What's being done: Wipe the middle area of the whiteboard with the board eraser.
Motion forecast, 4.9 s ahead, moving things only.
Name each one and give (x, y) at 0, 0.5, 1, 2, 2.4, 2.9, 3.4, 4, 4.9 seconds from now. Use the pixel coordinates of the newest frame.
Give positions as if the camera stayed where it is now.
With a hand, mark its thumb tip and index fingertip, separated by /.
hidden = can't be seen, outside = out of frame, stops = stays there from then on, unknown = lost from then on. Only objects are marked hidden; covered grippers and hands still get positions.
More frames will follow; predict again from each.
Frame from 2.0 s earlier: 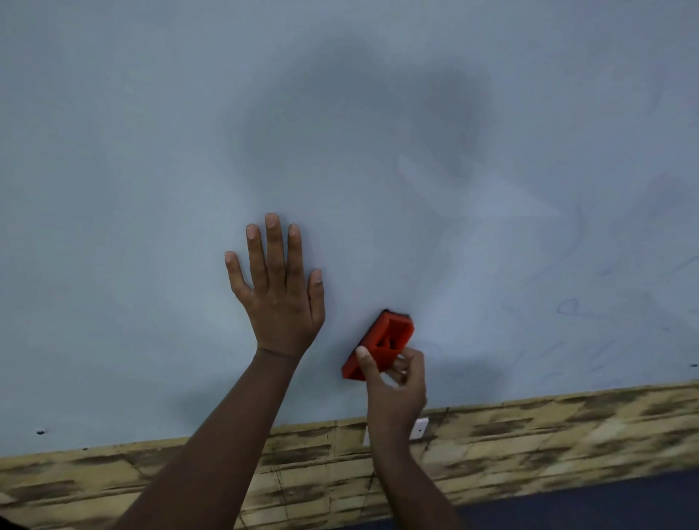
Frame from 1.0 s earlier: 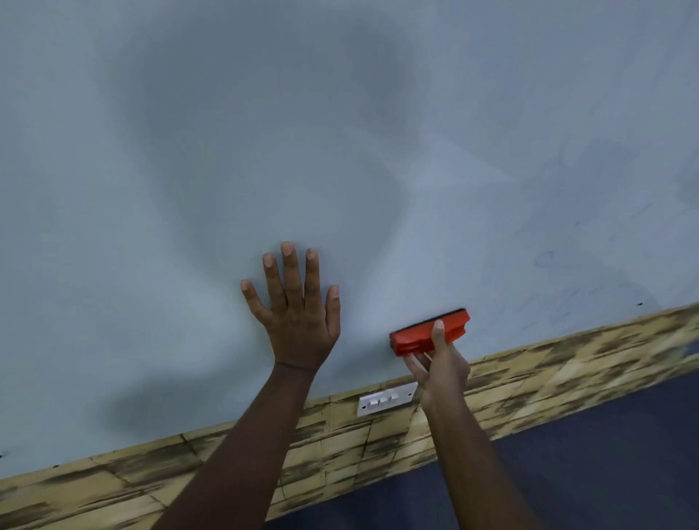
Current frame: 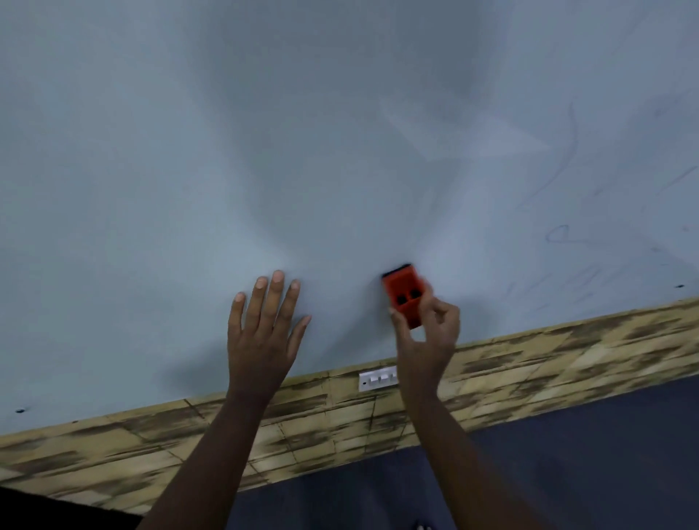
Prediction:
red board eraser: (406, 296) (355, 333) (339, 361) (538, 307) (497, 271) (595, 241) (495, 223) (637, 139) outside
left hand: (296, 318)/(277, 284) (232, 350)/(220, 314) (251, 362)/(243, 325) (434, 297)/(419, 252) (419, 282)/(413, 245) (408, 211)/(412, 164) (409, 216)/(413, 169) (418, 196)/(411, 154) (400, 29)/outside
right hand: (391, 315)/(418, 290) (356, 342)/(353, 311) (349, 359)/(335, 335) (543, 294)/(532, 299) (503, 277)/(524, 255) (604, 241)/(618, 237) (495, 234)/(527, 190) (612, 146)/(643, 121) outside

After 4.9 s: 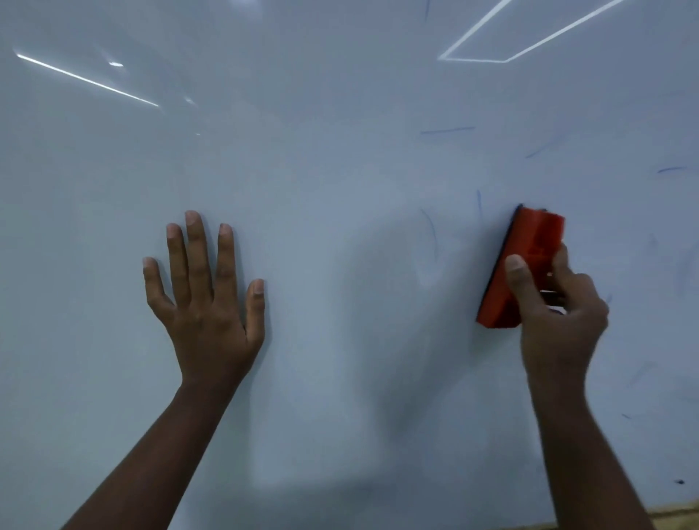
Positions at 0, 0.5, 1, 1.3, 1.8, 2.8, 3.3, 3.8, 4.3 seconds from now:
red board eraser: (523, 266) (315, 263) (555, 185) (375, 182) (470, 106) outside outside outside outside
left hand: (245, 277)/(209, 230) (246, 278)/(209, 231) (236, 266)/(202, 220) (223, 197)/(169, 135) (224, 205)/(175, 142) (215, 26)/outside outside outside outside
right hand: (520, 258)/(548, 243) (311, 281)/(348, 228) (547, 170)/(590, 151) (340, 205)/(384, 155) (449, 104)/(500, 64) outside outside outside outside

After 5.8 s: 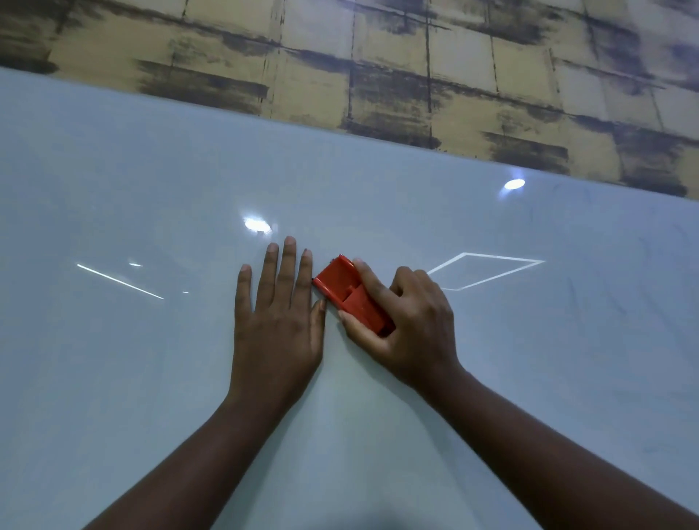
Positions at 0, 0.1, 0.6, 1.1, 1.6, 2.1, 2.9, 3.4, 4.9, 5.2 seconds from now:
red board eraser: (355, 296) (357, 297) (485, 279) (551, 259) (543, 198) (543, 184) (529, 266) (639, 276) outside (678, 457)
left hand: (313, 301)/(295, 251) (313, 305)/(297, 254) (352, 304)/(333, 258) (502, 275)/(467, 235) (497, 267)/(471, 226) (495, 271)/(469, 229) (491, 287)/(474, 240) (496, 332)/(480, 286) (506, 449)/(491, 397) (507, 476)/(491, 424)
right hand: (346, 310)/(367, 259) (354, 308)/(372, 256) (483, 286)/(507, 250) (555, 266)/(567, 230) (537, 203)/(562, 172) (551, 191)/(574, 163) (528, 278)/(543, 238) (633, 281)/(661, 260) outside/(599, 498) (679, 486)/(684, 433)

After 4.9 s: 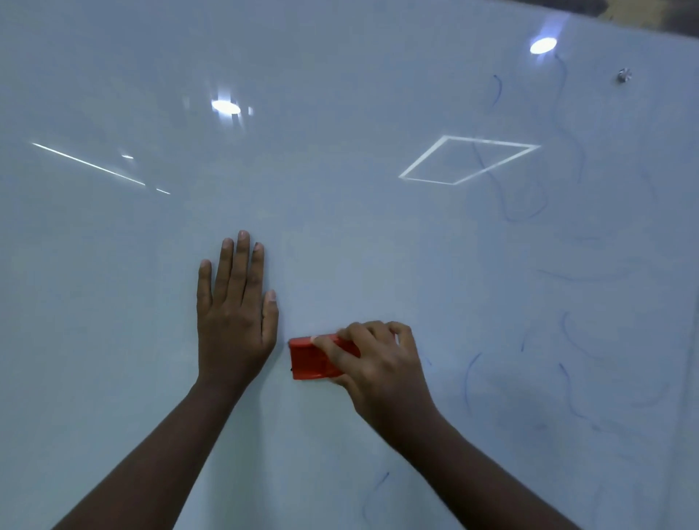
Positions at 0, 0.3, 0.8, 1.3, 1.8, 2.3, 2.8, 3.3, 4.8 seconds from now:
red board eraser: (331, 356) (439, 307) (329, 390) (415, 362) (342, 463) (405, 419) outside outside outside
left hand: (261, 292)/(247, 246) (257, 314)/(244, 270) (257, 333)/(245, 290) (258, 378)/(244, 337) (263, 421)/(247, 379) (266, 470)/(251, 427) (268, 492)/(252, 452) (265, 520)/(250, 481) outside
right hand: (337, 367)/(329, 332) (431, 331)/(451, 288) (329, 427)/(337, 382) (395, 381)/(431, 348) (323, 500)/(355, 462) (387, 414)/(426, 410) outside outside outside

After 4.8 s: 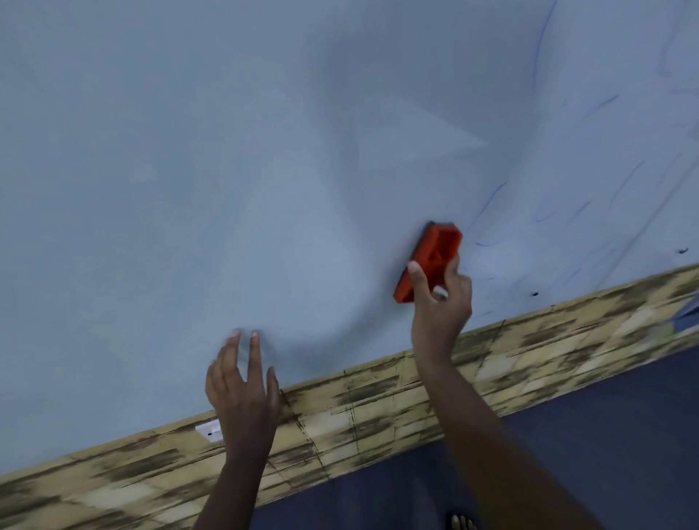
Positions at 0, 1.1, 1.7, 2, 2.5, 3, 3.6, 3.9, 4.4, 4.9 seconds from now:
red board eraser: (428, 262) (299, 378) (447, 287) (465, 330) (482, 276) (499, 285) (493, 222) (476, 244) (583, 173) (469, 174)
left hand: (262, 371)/(244, 338) (212, 392)/(207, 359) (334, 310)/(334, 280) (380, 301)/(373, 261) (385, 307)/(375, 265) (387, 294)/(379, 261) (403, 276)/(401, 236) (382, 263)/(378, 220) (373, 269)/(367, 226) (365, 222)/(352, 188)
right hand: (408, 267)/(436, 252) (310, 383)/(289, 368) (450, 285)/(479, 278) (471, 324)/(469, 330) (478, 271)/(499, 269) (508, 282)/(526, 283) (477, 245)/(506, 207) (466, 259)/(487, 215) (580, 159)/(612, 152) (453, 193)/(472, 131)

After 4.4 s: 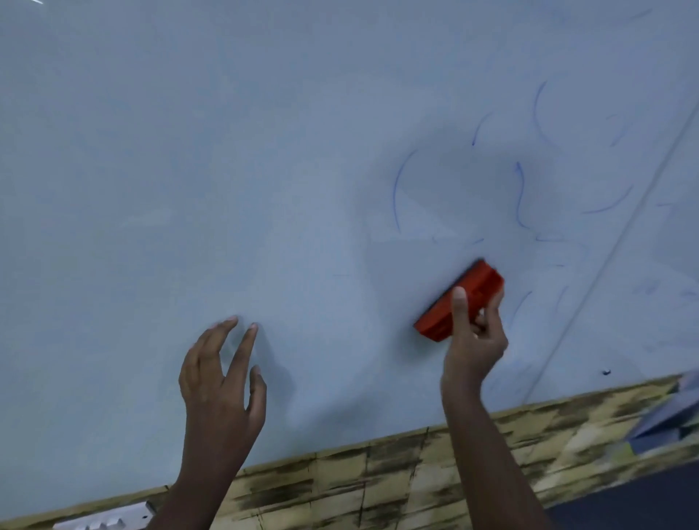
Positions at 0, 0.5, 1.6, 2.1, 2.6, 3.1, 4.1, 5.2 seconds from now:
red board eraser: (460, 301) (336, 295) (368, 198) (483, 109) (372, 80) outside outside outside
left hand: (248, 371)/(249, 328) (246, 325)/(233, 293) (231, 264)/(213, 218) (228, 126)/(198, 48) (231, 130)/(194, 47) outside outside outside
right hand: (452, 289)/(487, 285) (323, 310)/(339, 259) (370, 206)/(406, 163) (466, 103)/(533, 69) (376, 91)/(423, 26) outside outside outside

